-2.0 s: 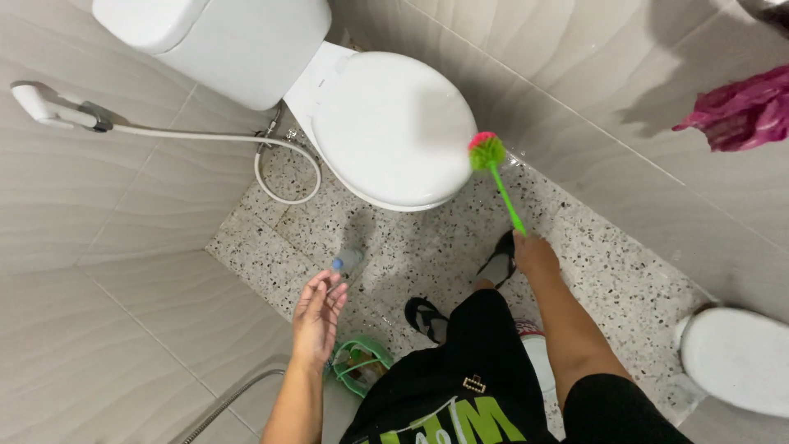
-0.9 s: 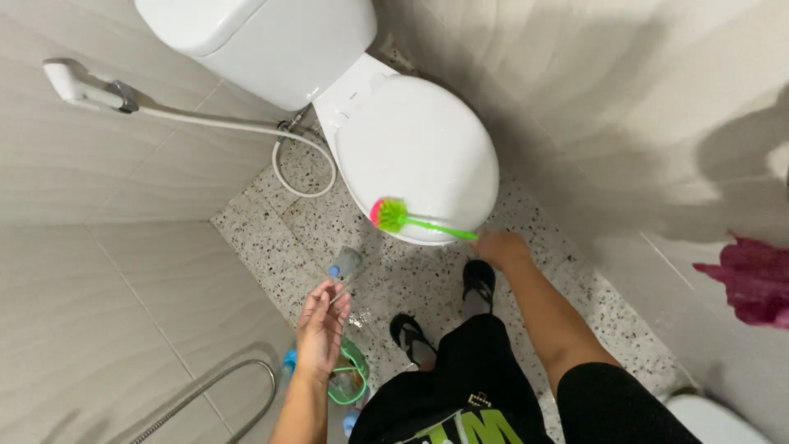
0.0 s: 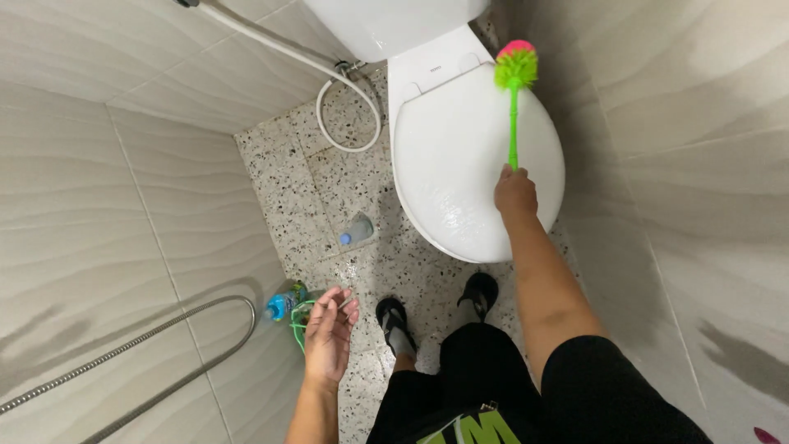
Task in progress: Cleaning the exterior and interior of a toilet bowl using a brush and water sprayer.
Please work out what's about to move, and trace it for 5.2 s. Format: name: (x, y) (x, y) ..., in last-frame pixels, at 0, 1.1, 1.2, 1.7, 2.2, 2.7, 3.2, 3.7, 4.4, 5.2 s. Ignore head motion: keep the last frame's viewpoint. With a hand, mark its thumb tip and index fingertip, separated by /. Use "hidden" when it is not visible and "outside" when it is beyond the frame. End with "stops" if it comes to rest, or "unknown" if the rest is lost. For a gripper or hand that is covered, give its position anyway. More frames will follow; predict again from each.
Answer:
green and pink toilet brush: (514, 109) (522, 216) (469, 236) (559, 163) (586, 176) (611, 90) (485, 131) (529, 164) (432, 184) (431, 177)
white toilet lid and seat: (476, 163) (476, 163) (476, 163) (476, 163) (481, 161) (480, 37) (437, 4) outside outside (416, 42)
left hand: (331, 303)/(336, 289) (334, 291)/(344, 279) (341, 291)/(352, 281) (344, 299)/(353, 288) (450, 301)/(448, 255) (403, 65)/(409, 14) outside outside outside (331, 173)/(286, 129)
right hand: (506, 164)/(513, 179) (511, 277)/(518, 283) (502, 291)/(516, 294) (521, 216)/(519, 225) (547, 239)/(542, 239) (559, 200)/(551, 188) (466, 187)/(468, 197) (493, 205)/(494, 216) (439, 239)/(446, 249) (471, 211)/(487, 206)

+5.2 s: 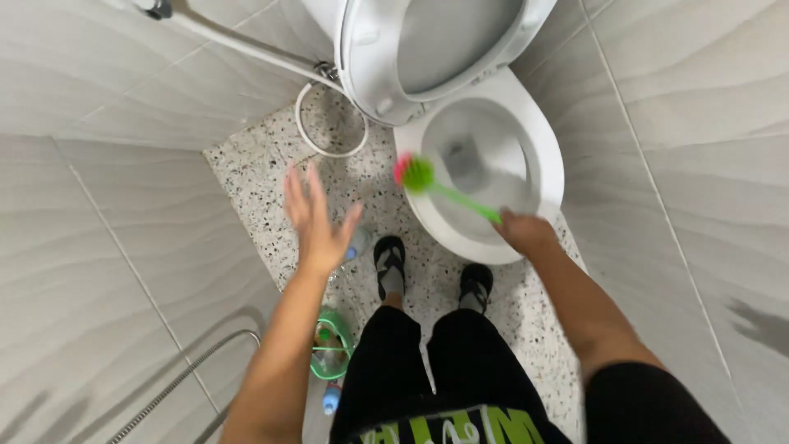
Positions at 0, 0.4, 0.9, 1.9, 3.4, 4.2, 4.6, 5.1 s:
green and pink toilet brush: (446, 194) (459, 226) (554, 269) (541, 214) (452, 203) (480, 246) (443, 187) (453, 158)
white toilet lid and seat: (444, 31) (444, 31) (444, 31) (444, 31) (444, 31) (444, 31) (444, 31) (460, 19)
left hand: (361, 210)/(310, 168) (382, 317)/(365, 295) (404, 307)/(398, 288) (397, 307)/(399, 292) (386, 311)/(388, 296) (333, 250)/(336, 236) (317, 69)/(321, 53) outside
right hand: (494, 226)/(508, 218) (511, 257)/(522, 247) (603, 307)/(615, 303) (586, 269)/(590, 242) (472, 221)/(479, 229) (487, 238)/(493, 240) (452, 221)/(456, 212) (458, 195)/(468, 180)

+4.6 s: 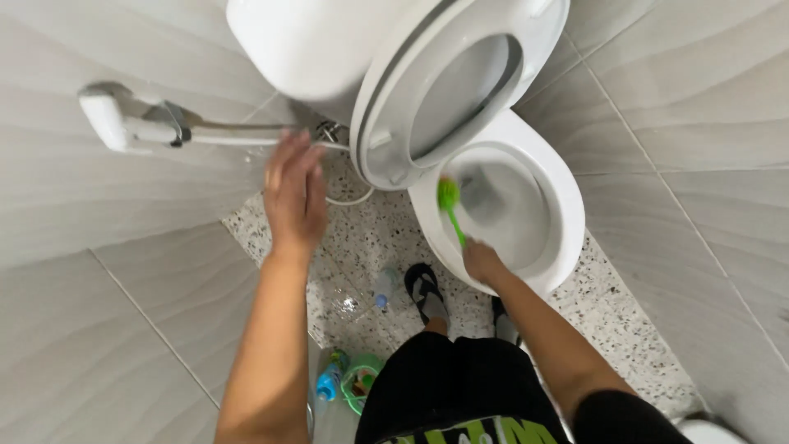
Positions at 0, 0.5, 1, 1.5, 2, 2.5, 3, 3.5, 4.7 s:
green and pink toilet brush: (452, 216) (458, 191) (493, 176) (519, 225) (473, 242) (486, 183) (491, 247) (451, 214) (481, 246)
white toilet lid and seat: (459, 84) (448, 76) (451, 79) (442, 80) (440, 83) (433, 88) (430, 91) (430, 90) (421, 92)
left hand: (318, 167)/(320, 151) (390, 8)/outside (396, 12)/outside outside (384, 6)/outside (378, 6)/outside (386, 9)/outside (386, 3)/outside (378, 0)/outside
right hand: (468, 249)/(469, 238) (470, 228)/(477, 209) (502, 215)/(507, 212) (509, 262)/(513, 254) (467, 254)/(470, 255) (473, 244)/(476, 249) (502, 247)/(505, 247) (470, 271)/(470, 265) (480, 275)/(483, 278)

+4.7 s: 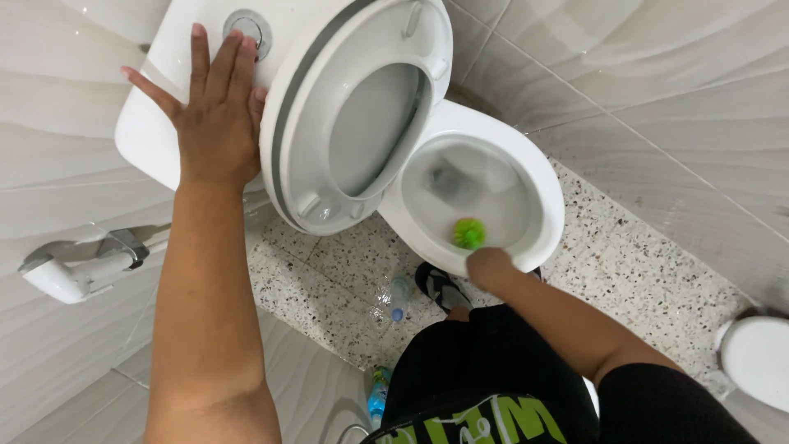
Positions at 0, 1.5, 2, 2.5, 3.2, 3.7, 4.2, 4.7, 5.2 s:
green and pink toilet brush: (472, 239) (475, 221) (481, 196) (388, 247) (377, 264) stops
flexible metal shower hose: hidden (355, 435) (355, 435) (355, 435) (355, 435) (355, 435) outside outside outside
left hand: (257, 86)/(248, 43) (390, 434)/(378, 426) outside outside outside outside outside outside outside
right hand: (480, 269)/(485, 270) (514, 266)/(511, 257) (526, 270)/(525, 253) (425, 303)/(431, 294) outside outside outside outside outside

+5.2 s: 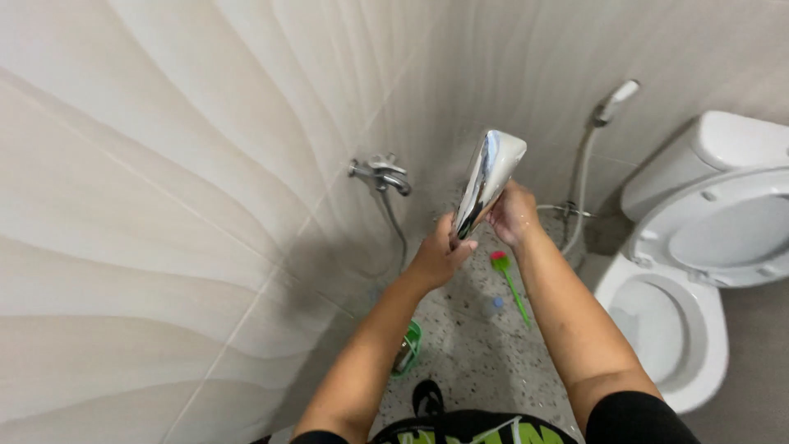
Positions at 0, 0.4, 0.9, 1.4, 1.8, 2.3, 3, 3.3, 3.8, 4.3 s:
chrome handheld shower head: (488, 183) (770, 324) outside outside outside outside outside outside outside outside
flexible metal shower hose: (401, 241) (478, 330) (486, 363) (518, 374) (527, 371) (535, 376) (579, 402) (586, 398) (580, 392) (564, 382)
left hand: (473, 245)/(463, 216) (556, 334)/(561, 323) (495, 374)/(482, 371) (533, 381)/(529, 368) (539, 382)/(543, 366) (545, 388)/(553, 373) (592, 418)/(602, 404) (600, 413)/(614, 401) (597, 407)/(610, 392) (580, 394)/(589, 378)
right hand: (501, 171)/(480, 176) (763, 313)/(784, 321) outside outside (784, 378)/outside (776, 403)/outside outside outside outside outside

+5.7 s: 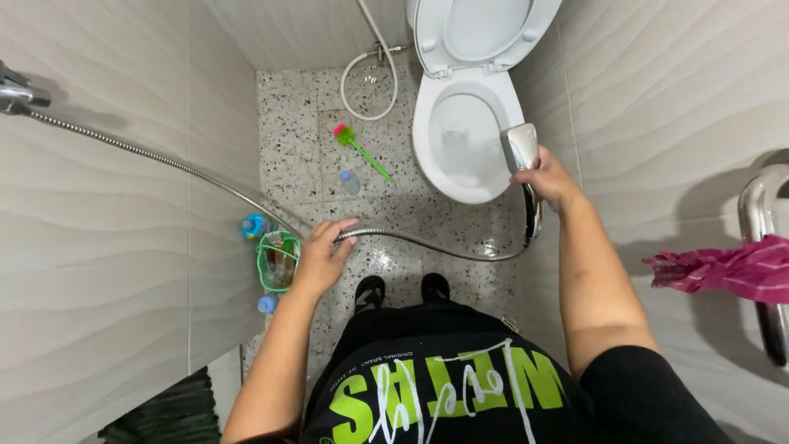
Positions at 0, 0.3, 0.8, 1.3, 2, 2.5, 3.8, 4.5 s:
white toilet lid and seat: (486, 25) (486, 25) (486, 25) (486, 25) (486, 25) (486, 25) (493, 5) (490, 143)
chrome handheld shower head: (528, 173) (582, 187) (580, 175) (578, 158) (519, 113) outside outside (455, 20)
flexible metal shower hose: (339, 236) (380, 236) (393, 231) (376, 234) (296, 193) (253, 100) outside (380, 60)
left hand: (354, 243)/(355, 223) (396, 242)/(399, 225) (407, 238)/(408, 219) (391, 238)/(390, 218) (309, 197)/(310, 174) (261, 118)/(257, 92) outside (417, 21)/(417, 12)
right hand: (513, 178)/(520, 152) (561, 188)/(581, 177) (559, 178)/(584, 175) (563, 158)/(584, 145) (505, 107)/(527, 101) outside outside (513, 157)/(529, 161)

